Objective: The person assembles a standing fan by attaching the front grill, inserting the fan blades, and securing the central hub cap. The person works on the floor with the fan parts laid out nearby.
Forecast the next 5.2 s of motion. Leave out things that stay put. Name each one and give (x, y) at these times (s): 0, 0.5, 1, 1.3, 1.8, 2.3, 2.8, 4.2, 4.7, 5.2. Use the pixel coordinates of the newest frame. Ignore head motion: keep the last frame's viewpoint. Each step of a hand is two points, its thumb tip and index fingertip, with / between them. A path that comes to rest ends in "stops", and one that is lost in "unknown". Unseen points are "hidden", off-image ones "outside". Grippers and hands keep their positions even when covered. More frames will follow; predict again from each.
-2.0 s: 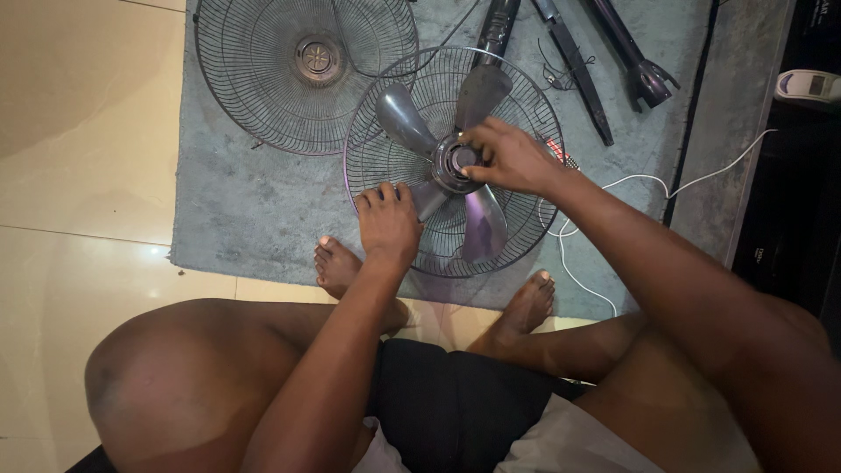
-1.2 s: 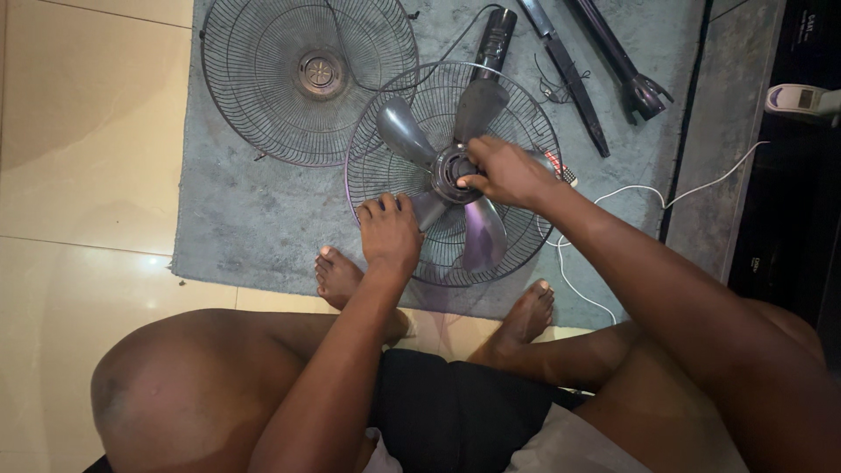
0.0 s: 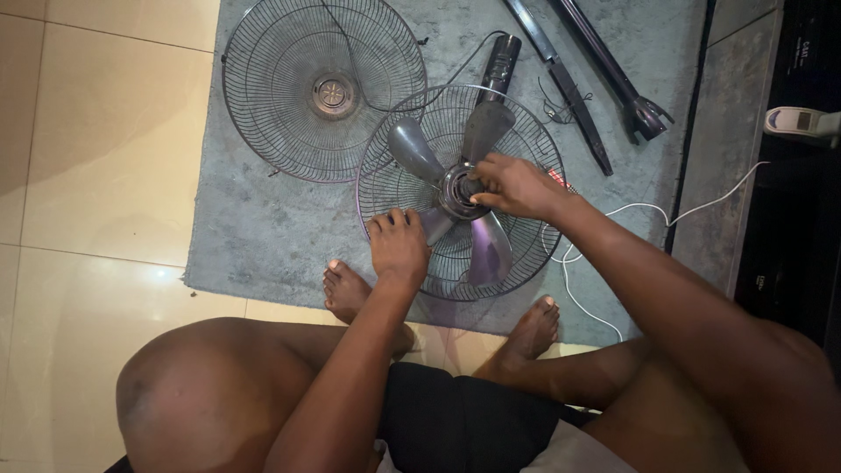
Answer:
right hand: (476, 203)/(476, 178) (468, 198)/(485, 174) (461, 194)/(485, 174) (472, 199)/(484, 173) (466, 196)/(485, 177) (461, 193)/(486, 177) (461, 190)/(486, 179) (467, 197)/(478, 174) (460, 183)/(485, 184) (464, 189)/(484, 185)

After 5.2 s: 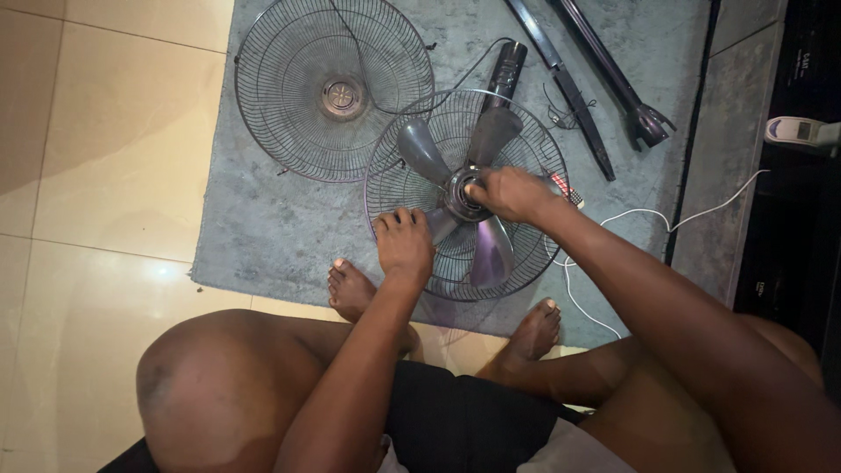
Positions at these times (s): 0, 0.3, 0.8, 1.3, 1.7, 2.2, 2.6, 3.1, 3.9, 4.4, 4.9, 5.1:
right hand: (471, 190)/(491, 187) (469, 191)/(496, 183) (465, 187)/(497, 184) (472, 188)/(492, 182) (471, 196)/(486, 188) (469, 190)/(494, 177) (476, 196)/(475, 176) (469, 199)/(481, 170) (477, 203)/(472, 177) (471, 200)/(481, 175) (470, 200)/(482, 172) (486, 202)/(464, 184)

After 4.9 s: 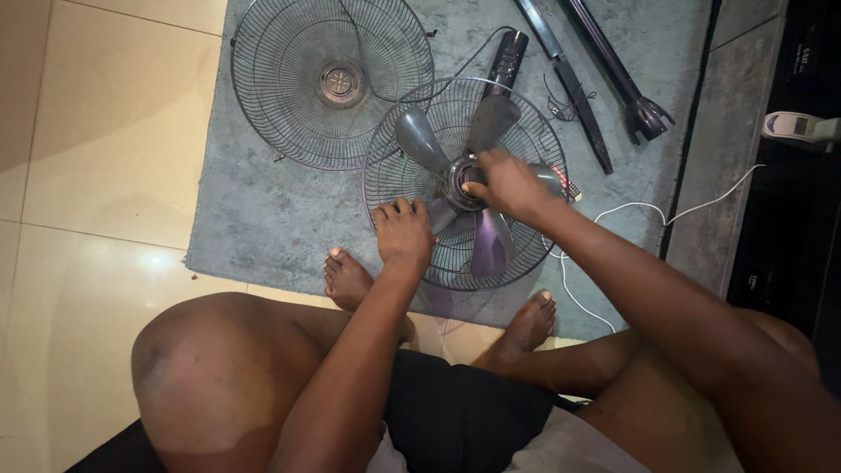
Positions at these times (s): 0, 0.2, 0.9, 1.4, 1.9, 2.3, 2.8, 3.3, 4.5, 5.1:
right hand: (467, 191)/(479, 164) (483, 194)/(461, 175) (467, 192)/(478, 163) (468, 185)/(485, 164) (469, 187)/(480, 166) (469, 186)/(487, 168) (469, 187)/(483, 163) (468, 186)/(481, 164) (478, 192)/(470, 171) (466, 185)/(477, 167)

